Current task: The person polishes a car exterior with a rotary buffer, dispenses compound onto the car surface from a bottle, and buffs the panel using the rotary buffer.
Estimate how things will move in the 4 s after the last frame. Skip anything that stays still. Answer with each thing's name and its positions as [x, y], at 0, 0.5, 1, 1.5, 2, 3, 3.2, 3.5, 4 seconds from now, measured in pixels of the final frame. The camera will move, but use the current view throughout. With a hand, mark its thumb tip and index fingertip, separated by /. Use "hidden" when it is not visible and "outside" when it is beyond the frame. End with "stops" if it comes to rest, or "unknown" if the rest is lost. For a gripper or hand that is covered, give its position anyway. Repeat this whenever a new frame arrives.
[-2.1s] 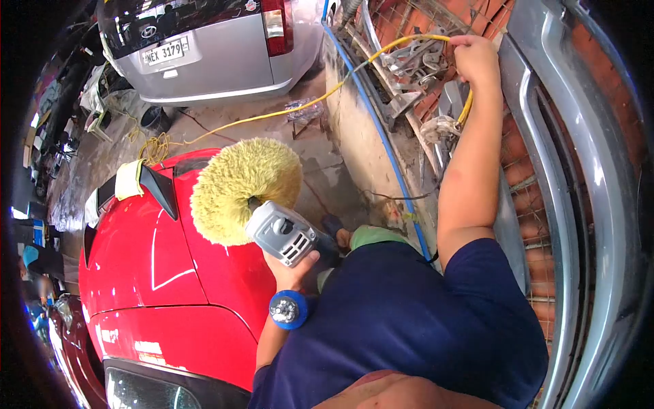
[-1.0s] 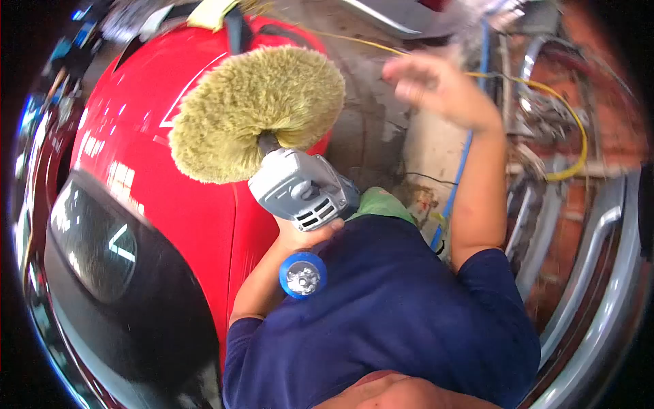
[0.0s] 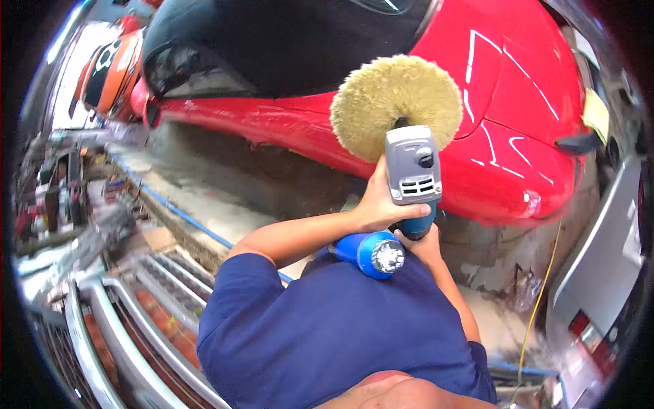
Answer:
rotary buffer with yellow wool pad: [411, 162] [338, 132] [318, 123] [321, 118] [307, 106] [264, 151] stops
blue compound bottle: [368, 253] [286, 180] [273, 160] [275, 155] [305, 146] [384, 156] [384, 158] [378, 168] [388, 177]
left hand: [427, 210]/[408, 154] [346, 162]/[348, 134] [320, 151]/[324, 124] [323, 144]/[328, 112] [305, 155]/[314, 128] [272, 163]/[272, 151] stops
right hand: [396, 233]/[406, 215] [352, 206]/[363, 192] [328, 182]/[348, 164] [274, 174]/[280, 148] [284, 166]/[312, 139] [388, 173]/[403, 174] [394, 170]/[402, 172] [373, 159]/[383, 163] [378, 163]/[385, 168]

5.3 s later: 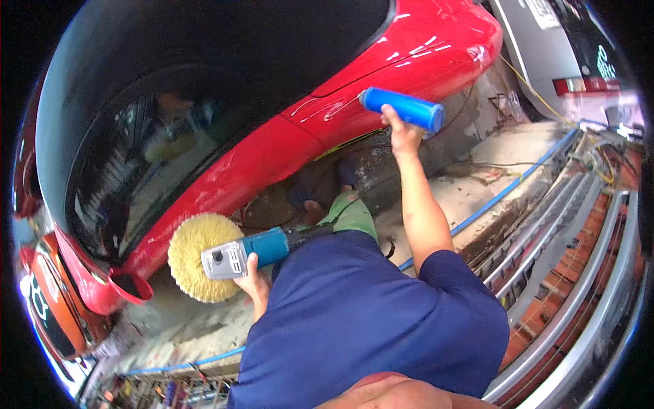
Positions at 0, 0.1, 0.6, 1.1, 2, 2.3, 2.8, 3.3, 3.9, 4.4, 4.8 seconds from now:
rotary buffer with yellow wool pad: [230, 259] [229, 259] [235, 255] [243, 251] [232, 253] [233, 256] [237, 257] [235, 256] [230, 258] [231, 262] [234, 231]
blue compound bottle: [402, 108] [425, 98] [414, 126] [409, 140] [409, 151] [418, 155] outside outside hidden outside outside
left hand: [252, 255]/[233, 248] [251, 256]/[232, 249] [251, 250]/[238, 247] [260, 250]/[248, 242] [252, 251]/[238, 243] [253, 253]/[233, 245] [253, 247]/[238, 249] [246, 244]/[235, 249] [241, 244]/[226, 256] [249, 250]/[229, 256] [269, 243]/[240, 224]
right hand: [386, 106]/[394, 105] [413, 91]/[419, 94] [416, 120]/[419, 122] [414, 135]/[418, 138] [422, 146]/[417, 150] [440, 154]/[428, 148] outside unknown

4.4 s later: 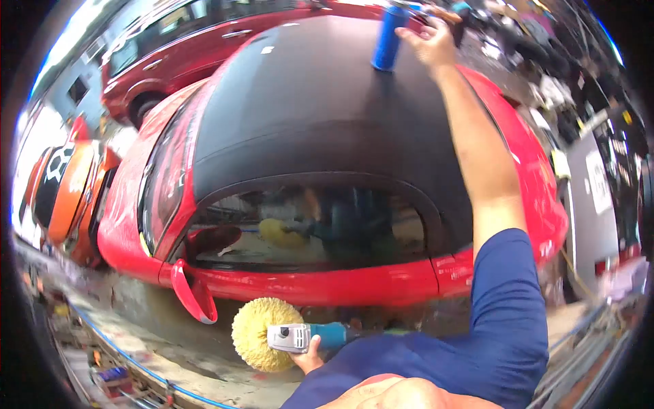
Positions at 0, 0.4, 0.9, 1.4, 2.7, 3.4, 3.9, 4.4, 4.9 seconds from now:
rotary buffer with yellow wool pad: [291, 337] [339, 320] [454, 303] [461, 306] [449, 299] [451, 298] [451, 298] [447, 327] [447, 310]
left hand: [318, 339]/[290, 331] [367, 344]/[344, 316] [460, 326]/[455, 302] [466, 315]/[454, 307] [456, 306]/[443, 301] [459, 304]/[446, 301] [457, 303]/[448, 300] [454, 335]/[443, 329] [453, 321]/[441, 311]
right hand: [397, 34]/[424, 21] [384, 349]/[385, 316] [407, 342]/[413, 342] [412, 354]/[424, 351] [408, 352]/[420, 349] [411, 353]/[424, 350] [411, 353]/[425, 351] [399, 379]/[412, 377] [400, 356]/[410, 356]

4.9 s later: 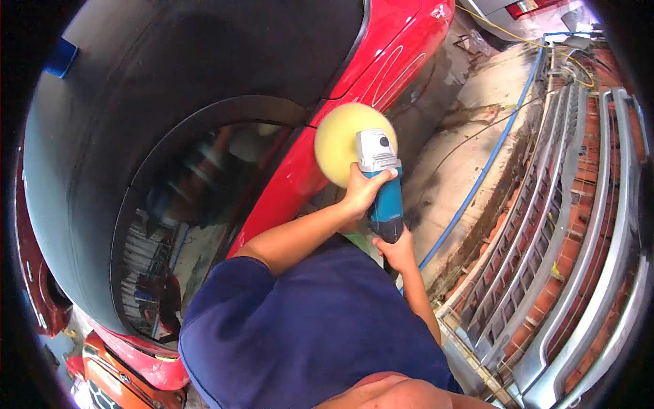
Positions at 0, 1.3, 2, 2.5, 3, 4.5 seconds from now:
rotary buffer with yellow wool pad: [377, 158] [383, 139] [375, 155] [386, 158] [385, 147] [399, 112]
left hand: [394, 170]/[372, 163] [398, 147]/[388, 144] [389, 165]/[378, 159] [403, 167]/[385, 163] [399, 156]/[392, 151] [416, 113]/[408, 115]
right hand: [375, 239]/[384, 229] [388, 225]/[401, 212] [385, 241]/[395, 227] [384, 239]/[392, 229] [386, 230]/[397, 216] [408, 194]/[421, 180]

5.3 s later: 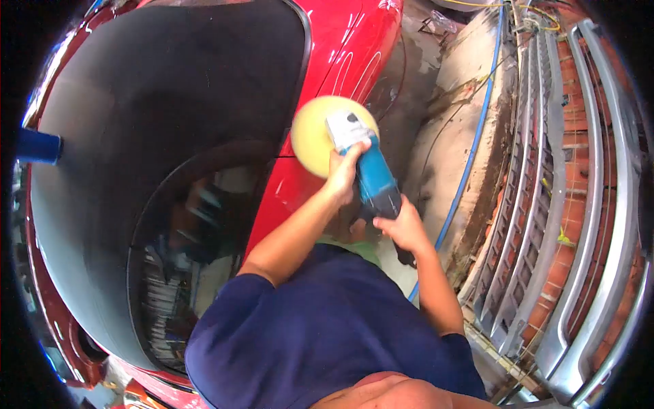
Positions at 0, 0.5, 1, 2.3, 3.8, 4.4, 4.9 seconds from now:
rotary buffer with yellow wool pad: [352, 141] [377, 202] [341, 190] [349, 193] [363, 178] [371, 162] [354, 197]
left hand: [369, 143]/[363, 140] [395, 219]/[388, 211] [367, 205]/[353, 195] [373, 207]/[345, 196] [382, 187]/[360, 177] [390, 173]/[370, 163] [380, 204]/[352, 199]
right hand: [379, 219]/[389, 200] [370, 272]/[374, 261] [347, 257]/[354, 235] [339, 254]/[341, 248] [357, 234]/[362, 226] [365, 217]/[369, 209] [356, 258]/[357, 251]

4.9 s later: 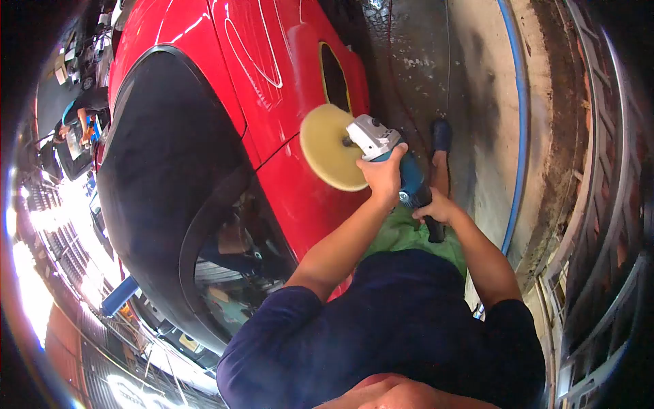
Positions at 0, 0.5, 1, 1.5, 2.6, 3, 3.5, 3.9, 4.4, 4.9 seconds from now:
rotary buffer with yellow wool pad: [372, 145] [345, 160] [390, 152] [382, 153] [391, 140] [396, 142] [399, 149] [397, 146] [383, 140] [378, 133]
left hand: [402, 144]/[371, 150] [385, 166]/[360, 159] [413, 154]/[403, 159] [413, 154]/[404, 156] [416, 136]/[409, 142] [416, 136]/[409, 144] [413, 142]/[414, 150] [416, 139]/[414, 147] [410, 141]/[405, 145] [405, 136]/[403, 139]
right hand: [413, 216]/[413, 204] [400, 229]/[399, 215] [414, 213]/[416, 216] [417, 222]/[420, 220] [436, 197]/[438, 200] [432, 191]/[435, 195] [423, 184]/[425, 188] [430, 192]/[432, 194] [423, 210]/[426, 209] [417, 206]/[422, 205]

